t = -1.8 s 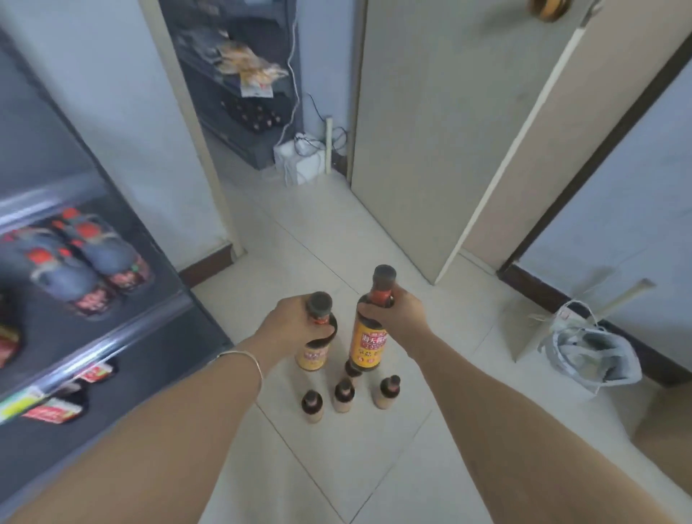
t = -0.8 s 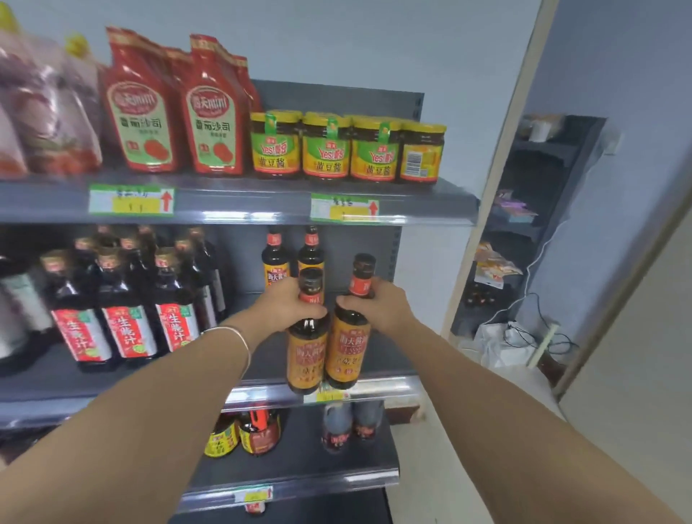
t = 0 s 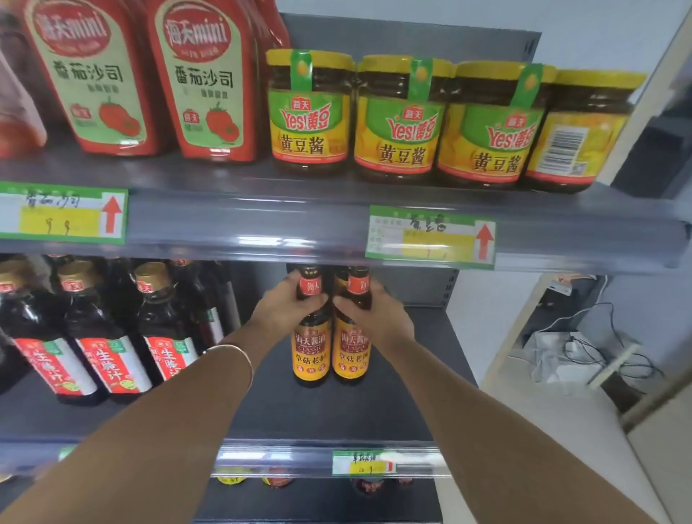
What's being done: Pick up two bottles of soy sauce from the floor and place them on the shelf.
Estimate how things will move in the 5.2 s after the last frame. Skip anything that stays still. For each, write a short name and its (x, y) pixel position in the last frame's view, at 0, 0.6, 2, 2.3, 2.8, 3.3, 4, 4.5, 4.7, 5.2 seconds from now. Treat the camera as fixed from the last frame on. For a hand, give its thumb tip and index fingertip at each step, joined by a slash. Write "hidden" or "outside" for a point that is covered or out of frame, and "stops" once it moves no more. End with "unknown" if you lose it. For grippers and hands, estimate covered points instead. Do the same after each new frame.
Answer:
yellow-label soy sauce bottle: (311, 330) (347, 323) (374, 314) (393, 318) (410, 316) stops
yellow-label soy sauce bottle: (351, 327) (390, 316) (403, 280) stops
left hand: (328, 296)/(318, 285) (361, 326)/(342, 282) (383, 321)/(360, 276) (407, 331)/(386, 286) (388, 366)/(388, 324) (403, 379)/(413, 363) outside outside outside outside
right hand: (331, 298)/(350, 288) (369, 337)/(393, 316) (392, 334)/(399, 319) (367, 347)/(395, 326) (387, 352)/(410, 325) (466, 399)/(477, 384) outside outside outside outside

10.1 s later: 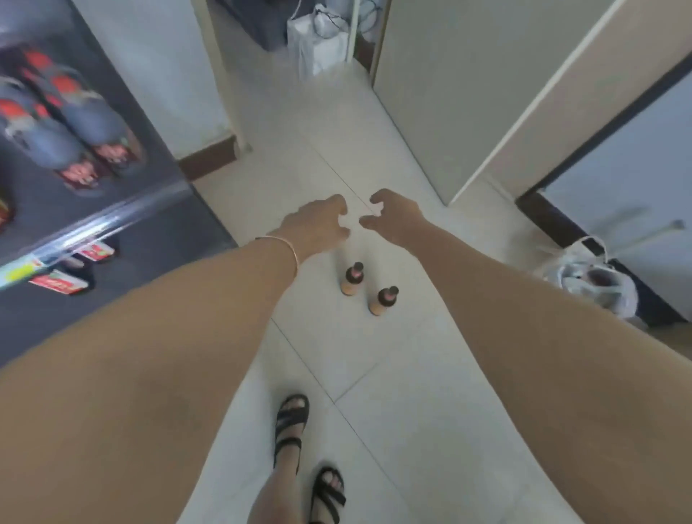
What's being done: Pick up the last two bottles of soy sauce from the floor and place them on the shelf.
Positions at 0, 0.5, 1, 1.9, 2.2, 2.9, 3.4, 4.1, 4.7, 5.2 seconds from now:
yellow-label soy sauce bottle: (353, 279) (353, 279) (353, 279) (353, 279) (353, 279) (358, 280) (356, 241) (176, 258) outside outside
yellow-label soy sauce bottle: (384, 300) (384, 300) (384, 300) (386, 283) (382, 262) (379, 257) (385, 223) (249, 210) outside outside
left hand: (348, 228)/(343, 211) (404, 264)/(399, 256) (394, 276)/(398, 271) (384, 251)/(382, 246) (346, 268)/(352, 255) (367, 276)/(364, 267) (370, 227)/(366, 218) (151, 204)/(129, 198) unknown
right hand: (359, 217)/(371, 199) (404, 263)/(410, 254) (410, 290)/(405, 274) (385, 282)/(392, 272) (378, 263)/(385, 255) (373, 257)/(380, 249) (377, 219)/(383, 210) (207, 211)/(221, 192) outside outside

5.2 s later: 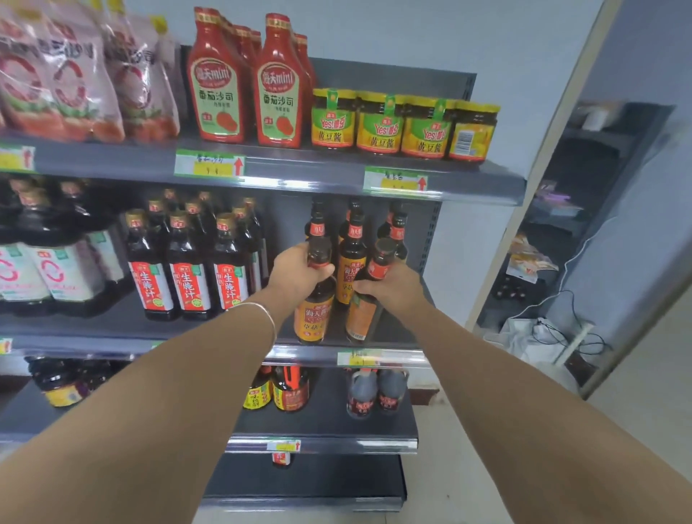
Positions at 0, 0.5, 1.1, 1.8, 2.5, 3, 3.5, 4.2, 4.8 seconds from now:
yellow-label soy sauce bottle: (315, 295) (317, 275) (313, 267) (316, 271) stops
yellow-label soy sauce bottle: (368, 295) (354, 284) (351, 277) stops
left hand: (333, 266)/(324, 255) (332, 255)/(324, 251) (329, 245)/(321, 239) (331, 267)/(317, 245) (329, 279)/(314, 251) (327, 281)/(313, 251) (320, 292)/(306, 255) (323, 288)/(306, 249) (317, 272)/(312, 245)
right hand: (352, 283)/(362, 268) (341, 276)/(350, 265) (341, 267)/(360, 256) (342, 290)/(374, 259) (333, 307)/(365, 289) (341, 307)/(362, 290) (340, 312)/(365, 296) (340, 312)/(365, 296) (342, 299)/(363, 291)

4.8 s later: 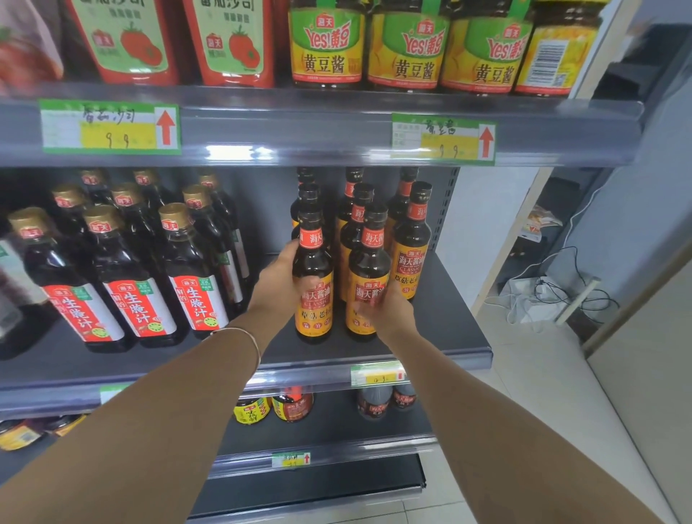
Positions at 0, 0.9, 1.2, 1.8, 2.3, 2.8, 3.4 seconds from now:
yellow-label soy sauce bottle: (409, 246) (414, 246) (438, 246) (438, 246) (450, 243) (428, 240) (432, 240)
left hand: (316, 275)/(305, 237) (368, 277)/(363, 251) (413, 283)/(415, 260) (406, 312)/(400, 305) (409, 282)/(381, 258) (412, 266)/(382, 248) (413, 270)/(379, 249)
right hand: (351, 303)/(375, 288) (387, 297)/(390, 275) (416, 266)/(418, 260) (399, 289)/(399, 268) (415, 251)/(416, 241) (404, 248)/(397, 238) (410, 274)/(395, 270)

